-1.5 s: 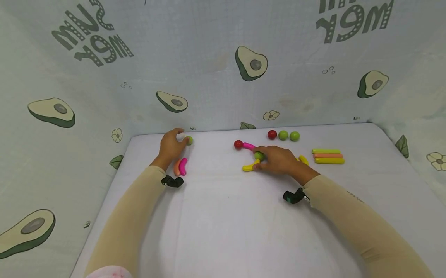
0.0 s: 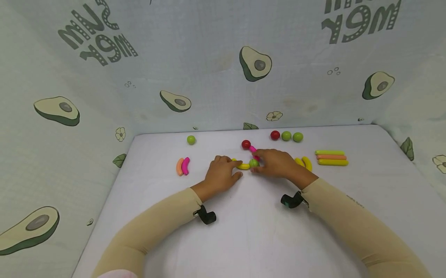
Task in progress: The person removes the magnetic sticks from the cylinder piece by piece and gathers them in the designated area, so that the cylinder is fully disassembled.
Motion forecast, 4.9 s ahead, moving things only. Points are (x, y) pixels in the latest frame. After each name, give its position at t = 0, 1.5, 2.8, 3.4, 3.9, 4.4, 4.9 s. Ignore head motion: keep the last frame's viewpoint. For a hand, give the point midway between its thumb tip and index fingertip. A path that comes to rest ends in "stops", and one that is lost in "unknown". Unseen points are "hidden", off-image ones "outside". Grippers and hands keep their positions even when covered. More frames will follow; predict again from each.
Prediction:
yellow curved magnetic stick: (242, 166) (238, 164) (218, 164) (204, 162) (191, 161) (181, 160) (174, 163)
left hand: (250, 169) (250, 168) (228, 166) (213, 164) (201, 163) (191, 163) (182, 165)

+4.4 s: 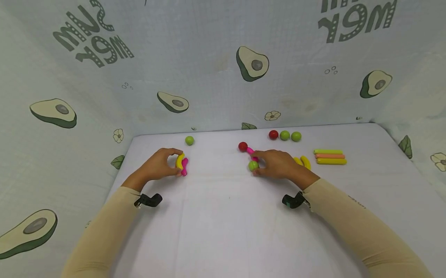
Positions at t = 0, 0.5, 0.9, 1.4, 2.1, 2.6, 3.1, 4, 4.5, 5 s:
yellow curved magnetic stick: (179, 161) (172, 164) (172, 167) stops
green magnetic ball: (253, 165) (253, 166) (253, 165) (253, 165) (250, 165) (248, 167) (248, 168) (247, 171) (245, 172) (237, 170)
pink curved magnetic stick: (252, 153) (252, 153) (252, 153) (252, 153) (253, 153) (253, 155) (253, 157) (251, 160) (250, 161) (249, 163)
left hand: (189, 163) (181, 166) (180, 168) (183, 166) (215, 166) (238, 173) (251, 170) (256, 172) (254, 174) (246, 171)

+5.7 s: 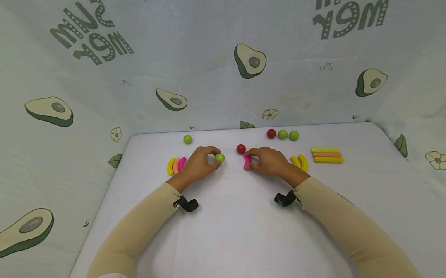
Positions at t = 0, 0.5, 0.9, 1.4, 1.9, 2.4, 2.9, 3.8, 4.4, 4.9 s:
green magnetic ball: (220, 158) (208, 148) (200, 143) (191, 137) (184, 135) (179, 136) stops
left hand: (228, 159) (216, 149) (208, 144) (199, 138) (192, 136) (185, 135) (184, 137) (192, 131) (223, 140) (238, 147)

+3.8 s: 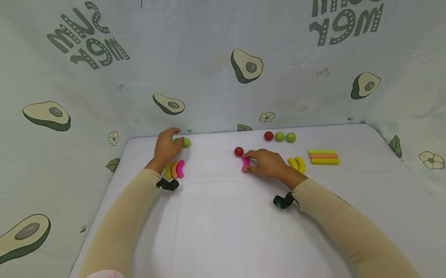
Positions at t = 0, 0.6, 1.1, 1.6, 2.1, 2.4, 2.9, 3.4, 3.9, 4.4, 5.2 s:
red magnetic ball: (238, 151) (238, 151) (238, 151) (238, 151) (239, 151) (238, 151) (230, 147) (217, 140) (204, 136) (193, 135) (176, 136)
left hand: (189, 135) (220, 144) (235, 150) (243, 150) (247, 150) (247, 151) (238, 147) (224, 139) (212, 136) (200, 134) (182, 135)

